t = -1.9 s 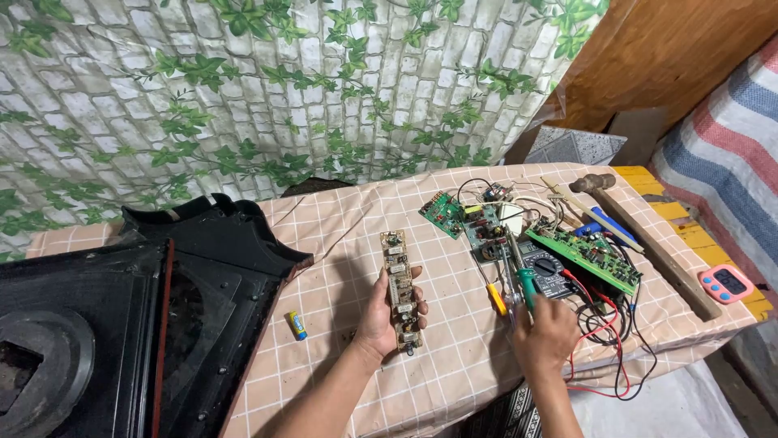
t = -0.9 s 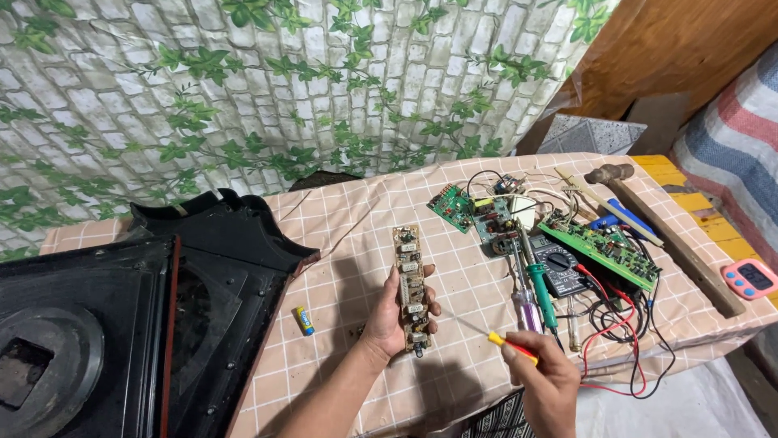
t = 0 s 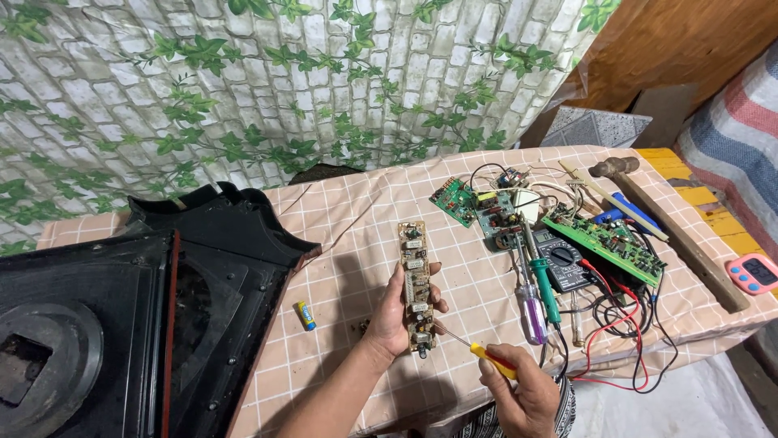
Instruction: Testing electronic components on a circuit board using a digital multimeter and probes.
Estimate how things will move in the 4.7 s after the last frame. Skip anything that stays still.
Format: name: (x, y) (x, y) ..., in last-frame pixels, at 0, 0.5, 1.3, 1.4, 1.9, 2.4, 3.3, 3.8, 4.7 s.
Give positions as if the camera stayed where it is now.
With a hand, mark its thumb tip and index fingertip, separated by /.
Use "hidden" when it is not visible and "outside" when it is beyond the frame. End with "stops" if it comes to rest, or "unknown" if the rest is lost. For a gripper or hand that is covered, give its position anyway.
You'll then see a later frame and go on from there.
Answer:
yellow and red screwdriver: (481, 352) (483, 345) (480, 350) (480, 349) (484, 349) (485, 345) (483, 340) (483, 351) (454, 342)
left hand: (401, 267)/(441, 267) (401, 268)/(441, 268) (404, 270)/(441, 268) (405, 270)/(441, 269) (406, 271)/(444, 272) (407, 271)/(444, 273) (405, 269)/(442, 270) (413, 272)/(449, 278) (410, 271)/(407, 275)
right hand: (485, 364)/(490, 349) (489, 352)/(493, 345) (484, 364)/(484, 351) (484, 366)/(486, 349) (494, 360)/(500, 347) (491, 359)/(490, 347) (502, 338)/(495, 343) (476, 363)/(472, 345) (421, 345)/(437, 322)

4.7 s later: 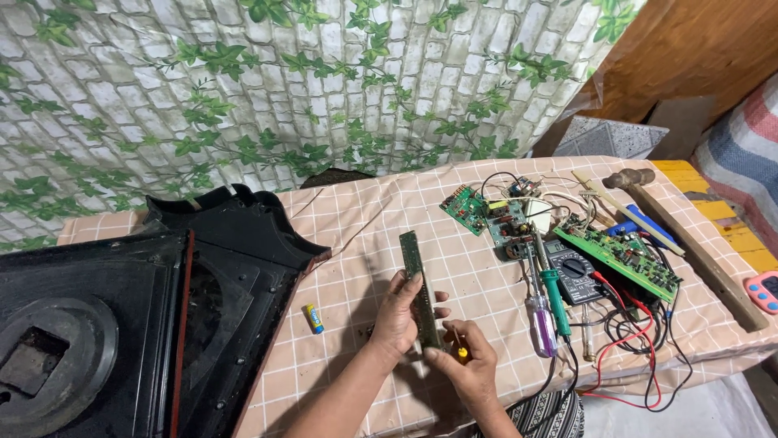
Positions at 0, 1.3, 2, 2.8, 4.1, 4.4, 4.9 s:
yellow and red screwdriver: (462, 352) (470, 348) (453, 332) (481, 346) (515, 315) stops
left hand: (419, 278)/(416, 282) (419, 276)/(428, 275) (400, 267)/(450, 275) (409, 272)/(453, 287) stops
right hand: (428, 353)/(445, 331) (441, 341)/(446, 331) (454, 349)/(448, 326) (472, 349)/(462, 321) (614, 303)/(613, 281) (612, 297)/(613, 286) (560, 294)/(594, 258)

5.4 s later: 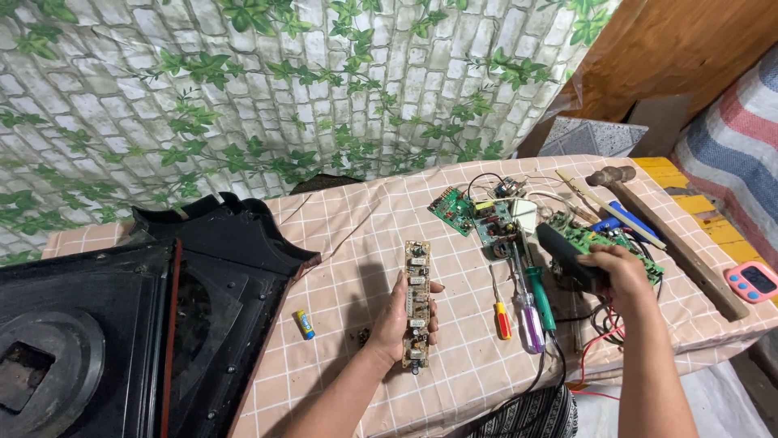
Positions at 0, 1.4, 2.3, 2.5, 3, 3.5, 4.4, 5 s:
long narrow beige circuit board: (417, 304) (396, 251) (381, 240) (358, 230) (306, 223) (326, 223) (399, 247) (399, 252)
black digital multimeter: (571, 257) (418, 308) (384, 300) (361, 291) (315, 285) (341, 284) (416, 308) (430, 303)
red and black test probes: hidden (600, 316) (617, 316) (643, 305) (721, 331) (762, 323) (475, 325) (441, 342)
left hand: (402, 276)/(438, 289) (391, 281)/(421, 279) (346, 271)/(406, 261) (317, 265)/(382, 253) (270, 266)/(334, 240) (295, 260)/(356, 240) (388, 270)/(432, 283) (405, 278)/(435, 275)
right hand: (582, 260)/(587, 247) (441, 328)/(465, 290) (612, 339)/(621, 322) (634, 332)/(640, 309) (680, 320)/(684, 309) (776, 337)/outside (441, 332)/(439, 322) (417, 343)/(452, 304)

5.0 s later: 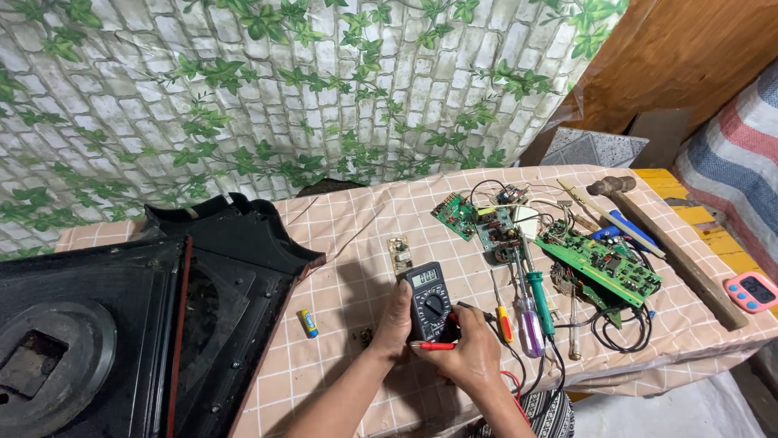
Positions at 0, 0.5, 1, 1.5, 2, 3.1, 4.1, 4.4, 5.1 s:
long narrow beige circuit board: (400, 255) (472, 269) (554, 260) (555, 281) stops
black digital multimeter: (430, 304) (597, 273) (669, 288) (606, 276) (603, 277) (510, 298) (444, 319) (442, 317) (409, 323)
red and black test probes: (440, 346) (647, 318) (690, 323) (623, 302) (617, 301) (505, 320) (446, 344) (454, 335) (447, 409)
small square green circuit board: (456, 217) (456, 217) (456, 217) (456, 217) (456, 217) (455, 208) (396, 284) (396, 285) (403, 289)
left hand: (406, 281)/(435, 280) (462, 236)/(493, 255) (547, 280)/(532, 230) (562, 284)/(560, 266) (490, 221)/(501, 214) (450, 200)/(444, 195) (376, 260)/(377, 254) (370, 264)/(388, 260) (384, 287)/(428, 274)
right hand: (416, 347)/(452, 309) (598, 319)/(583, 297) (651, 325)/(651, 311) (594, 304)/(595, 296) (594, 305)/(591, 299) (488, 326)/(522, 314) (436, 348)/(469, 322) (440, 336)/(475, 307) (448, 355)/(440, 340)

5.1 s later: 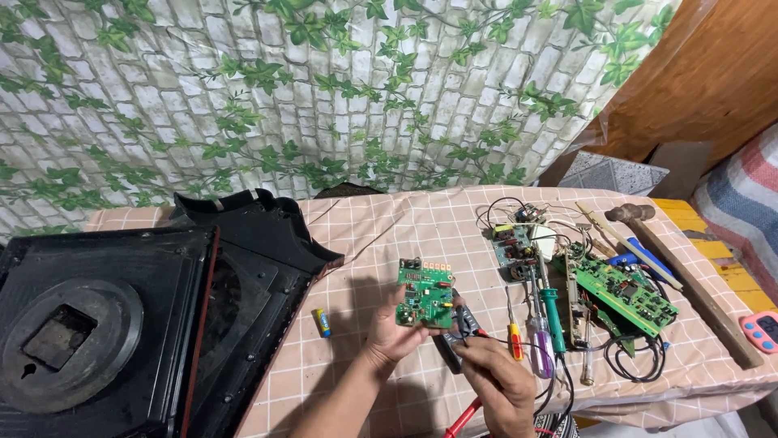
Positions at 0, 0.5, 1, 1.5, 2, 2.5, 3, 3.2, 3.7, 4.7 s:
red and black test probes: (464, 416) (451, 412) (461, 404) (440, 386) (435, 380) (432, 393) (442, 312) (412, 319) (424, 320) (428, 331)
small square green circuit board: (425, 294) (408, 275) (431, 298) (413, 282) (409, 281) (408, 278) (419, 284) (417, 284) (426, 290) (415, 291)
left hand: (404, 291)/(446, 282) (399, 284)/(423, 265) (418, 300)/(448, 287) (405, 295)/(401, 265) (408, 293)/(394, 266) (409, 290)/(390, 262) (412, 296)/(391, 268) (414, 294)/(397, 262) (407, 302)/(396, 276) (381, 283)/(414, 251)
right hand: (465, 364)/(458, 348) (450, 373)/(446, 362) (464, 364)/(454, 351) (453, 421)/(438, 375) (444, 378)/(439, 369) (440, 398)/(442, 395) (449, 327)/(448, 328) (418, 333)/(424, 328) (432, 333)/(437, 336) (430, 351)/(434, 336)

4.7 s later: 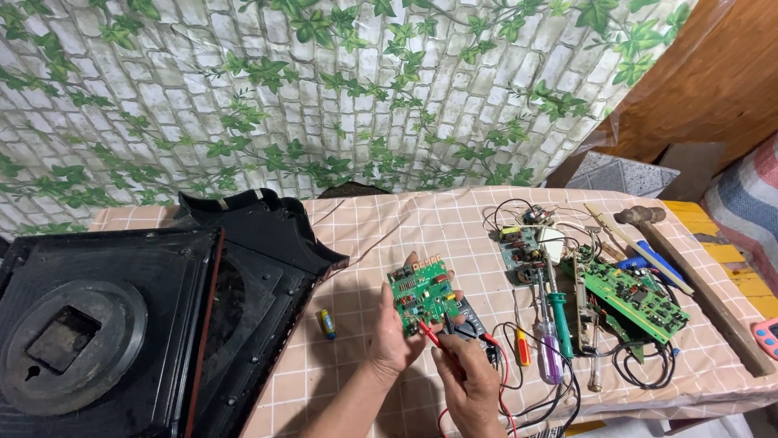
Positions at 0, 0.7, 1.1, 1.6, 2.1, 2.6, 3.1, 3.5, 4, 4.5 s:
left hand: (387, 286)/(420, 254) (396, 289)/(428, 261) (399, 291)/(429, 262) (399, 292)/(433, 266) (396, 288)/(430, 263) (395, 289)/(429, 263) (396, 292)/(428, 263) (393, 288)/(442, 272) (394, 288)/(449, 277) (395, 291)/(451, 278)
right hand: (436, 356)/(440, 340) (435, 351)/(444, 323) (438, 351)/(442, 323) (442, 348)/(444, 321) stops

